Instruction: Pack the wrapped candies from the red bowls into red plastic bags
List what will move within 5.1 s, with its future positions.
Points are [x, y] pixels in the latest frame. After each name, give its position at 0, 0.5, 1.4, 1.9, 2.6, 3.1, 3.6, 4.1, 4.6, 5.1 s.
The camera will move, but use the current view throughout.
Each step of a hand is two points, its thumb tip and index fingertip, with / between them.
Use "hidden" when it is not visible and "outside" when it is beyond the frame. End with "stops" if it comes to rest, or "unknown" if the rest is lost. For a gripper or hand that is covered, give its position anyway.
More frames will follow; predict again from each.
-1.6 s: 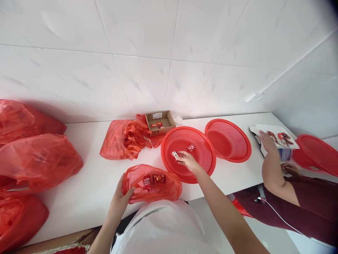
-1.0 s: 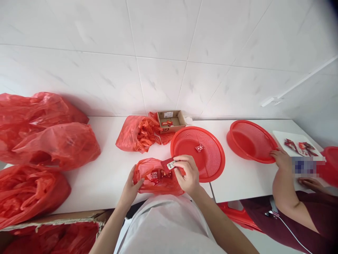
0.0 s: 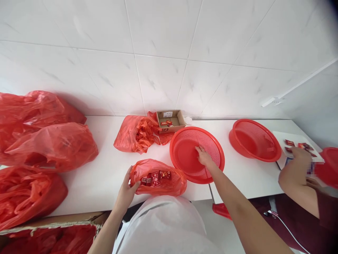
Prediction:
red plastic bag: [157, 178] [159, 178] [154, 184] [160, 183] [156, 179] [151, 182] [157, 186] [150, 189] [133, 191] [142, 202]
red polka-dot candy: [200, 149] [186, 151] [146, 189] [146, 189] [144, 185] [142, 190] [153, 194] [134, 202] [110, 208] hidden
left hand: [140, 178]/[131, 166] [140, 176]/[133, 165] [127, 185]/[125, 181] [127, 185]/[122, 176] [131, 175]/[131, 176] [111, 178]/[112, 186] [135, 192]/[133, 184] [122, 182]/[120, 192] [88, 191]/[88, 194] [155, 204]/[160, 189]
right hand: [197, 154]/[196, 147] [192, 148]/[188, 149] [181, 186]/[178, 177] [179, 172]/[177, 163] [187, 167]/[187, 159] [182, 167]/[179, 159] [185, 167]/[183, 157] [183, 173]/[181, 164] [186, 165]/[183, 157] [140, 211]/[122, 207]

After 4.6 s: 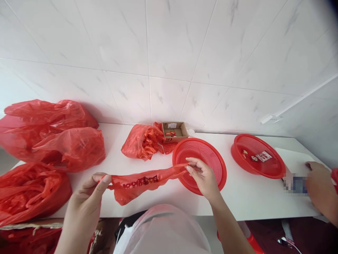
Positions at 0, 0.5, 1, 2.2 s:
red plastic bag: [143, 184] [150, 195] [149, 189] [164, 169]
left hand: [108, 179]/[105, 183] [160, 202]/[165, 188] [156, 174]/[160, 185] [135, 188]/[137, 202]
right hand: [189, 167]/[186, 161] [149, 200]/[136, 193] [163, 187]/[160, 182] [186, 151]/[186, 158]

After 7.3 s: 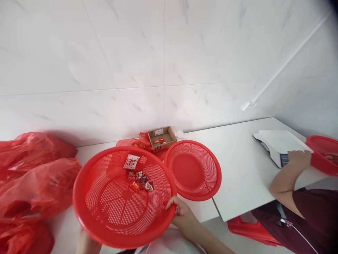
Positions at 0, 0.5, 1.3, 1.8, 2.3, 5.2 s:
red mesh bowl: [125, 196] [173, 176] [190, 166] stops
red bag stuffed with spare bags: [129, 143] [129, 143] [124, 160] [122, 160] [126, 160] [119, 152]
left hand: [96, 212]/[94, 213] [114, 209]/[114, 206] [130, 178]/[135, 171] [124, 176]/[123, 171] [125, 171]/[126, 165] unknown
right hand: [167, 219]/[170, 211] [192, 204]/[192, 199] [185, 199]/[183, 191] [140, 178]/[136, 176] [143, 182]/[140, 177] [138, 148]/[137, 143]

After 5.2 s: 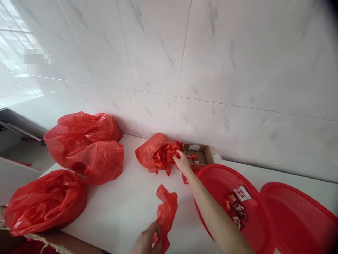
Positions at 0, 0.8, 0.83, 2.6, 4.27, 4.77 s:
red plastic bag: hidden [172, 233] [171, 234] [177, 241] outside outside
dark red and white candy: [237, 222] [237, 222] [237, 222] [237, 222] [210, 206] [223, 210]
right hand: [175, 157]/[175, 151] [186, 228]/[181, 226] [186, 227]/[180, 225] outside/[184, 252] [208, 209]/[207, 202] [232, 218]/[224, 209]

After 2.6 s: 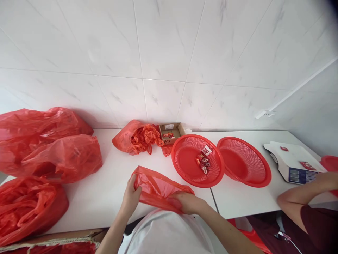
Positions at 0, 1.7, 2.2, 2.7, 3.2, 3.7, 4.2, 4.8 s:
red plastic bag: [161, 190] [170, 193] [173, 191] [173, 193] [166, 193] [166, 193] [166, 193] [158, 187]
dark red and white candy: [205, 169] [185, 166] [190, 160] [175, 173] [163, 182] [163, 179] [167, 176] [160, 185]
right hand: [180, 206]/[168, 197] [184, 168]/[183, 164] [194, 161]/[190, 159] [180, 173]/[177, 174] [170, 175]/[170, 182] [163, 180]/[165, 181] [167, 177]/[169, 179] [177, 180]/[174, 176]

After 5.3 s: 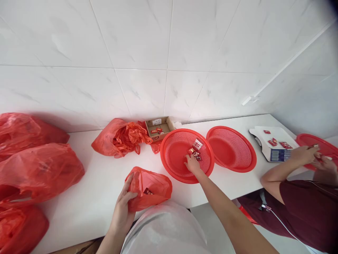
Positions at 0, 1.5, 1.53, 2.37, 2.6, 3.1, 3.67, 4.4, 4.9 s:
red plastic bag: [149, 189] hidden hidden [143, 194] [144, 195] [135, 200] [142, 193] stops
orange-red wrapped candy: [187, 159] [141, 199] [141, 199] [141, 199] [141, 199] hidden hidden hidden hidden
red and gold wrapped candy: [192, 150] [193, 151] [192, 152] [177, 154] [174, 157] [133, 200] stops
dark red wrapped candy: [197, 156] [197, 156] [197, 156] [197, 156] [197, 156] [197, 156] [193, 161] [182, 157] [172, 163]
right hand: [186, 162]/[185, 157] [191, 157]/[190, 150] [191, 157]/[190, 151] [178, 152]/[175, 154] [179, 157]/[176, 158] [149, 191]/[146, 178] [190, 166]/[190, 159] [185, 154]/[184, 150] [184, 165]/[178, 164]

